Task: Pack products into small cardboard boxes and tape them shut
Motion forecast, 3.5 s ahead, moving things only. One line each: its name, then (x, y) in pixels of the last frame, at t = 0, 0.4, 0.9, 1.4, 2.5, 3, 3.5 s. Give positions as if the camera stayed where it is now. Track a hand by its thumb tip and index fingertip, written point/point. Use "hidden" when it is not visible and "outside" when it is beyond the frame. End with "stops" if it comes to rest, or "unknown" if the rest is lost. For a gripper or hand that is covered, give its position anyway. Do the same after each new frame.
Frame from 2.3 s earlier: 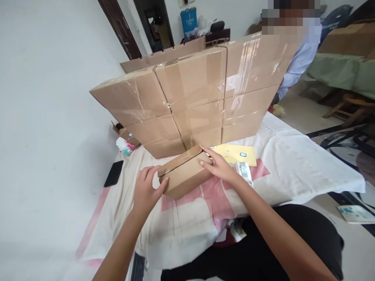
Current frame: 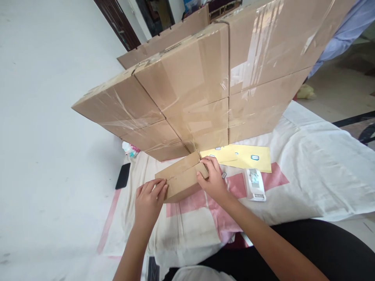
small plain cardboard box: (181, 178) (181, 180) (182, 181) (183, 181) (184, 188) stops
small blue and white sticker: (224, 174) (224, 174) (224, 174) hidden (220, 190) (209, 182) hidden
left hand: (164, 186)/(167, 182) (171, 198)/(169, 185) (170, 200)/(169, 188) (168, 200)/(168, 187) (162, 207)/(167, 196) (163, 207)/(168, 197) (161, 207)/(165, 196)
right hand: (199, 173)/(199, 162) (200, 173)/(199, 163) (205, 169)/(203, 159) (229, 178)/(223, 174) (217, 193)/(217, 190) (207, 185)/(208, 181) unknown

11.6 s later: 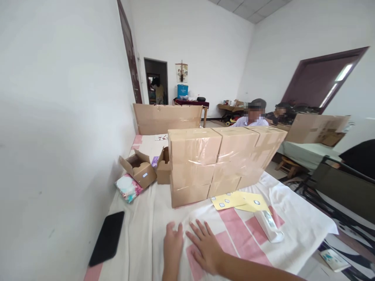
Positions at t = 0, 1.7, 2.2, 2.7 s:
small cardboard box with black marking: (141, 169) (132, 166) (217, 242) (252, 248)
pink wet wipes pack: (129, 187) (125, 196) (168, 215) (227, 242)
left hand: (176, 224)/(174, 224) (118, 200)/(116, 192) unknown
right hand: (193, 253)/(185, 234) (148, 183)/(148, 169) (245, 226)/(238, 234) (268, 221)/(264, 235)

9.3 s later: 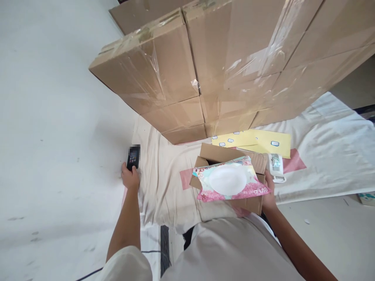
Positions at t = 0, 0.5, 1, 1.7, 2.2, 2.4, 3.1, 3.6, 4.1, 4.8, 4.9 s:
small cardboard box with black marking: hidden hidden hidden (230, 176) (228, 175) (229, 176) (231, 189) (219, 186) (220, 186) (221, 182) (221, 182)
pink wet wipes pack: (230, 180) (230, 180) (230, 180) (230, 180) (230, 180) (230, 180) (220, 179) (222, 181) (218, 178) stops
left hand: (134, 167)/(124, 163) (138, 167)/(133, 163) (136, 168)/(129, 164) (137, 167)/(130, 162) (143, 169)/(135, 164) (168, 176)/(164, 168) (198, 185)/(201, 164) (202, 208)/(204, 210) (201, 214)/(201, 196) (195, 182)/(192, 169) (195, 184)/(199, 176)

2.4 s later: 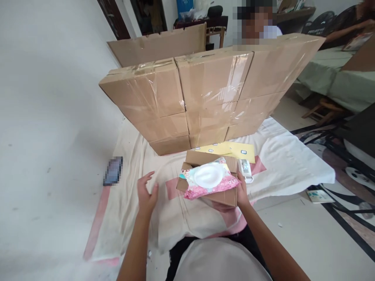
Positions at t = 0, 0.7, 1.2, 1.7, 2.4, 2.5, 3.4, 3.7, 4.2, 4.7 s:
small cardboard box with black marking: (211, 180) (212, 186) (202, 185) (203, 183) stops
pink wet wipes pack: (209, 179) (203, 178) stops
left hand: (154, 183)/(151, 175) (185, 184)/(187, 165) (188, 206)/(190, 208) (188, 211)/(187, 194) (181, 185)/(179, 174) (182, 188)/(185, 180) (168, 192)/(166, 179) (122, 183)/(110, 179) (122, 182)/(113, 178) (132, 182)/(124, 176)
right hand: (235, 177)/(230, 172) (213, 187)/(198, 164) (209, 186)/(191, 167) (211, 174)/(206, 171) (222, 172)/(221, 167) (222, 177)/(221, 174) (221, 190)/(219, 175) (221, 189)/(219, 174) (222, 190)/(219, 174) (225, 192)/(221, 171)

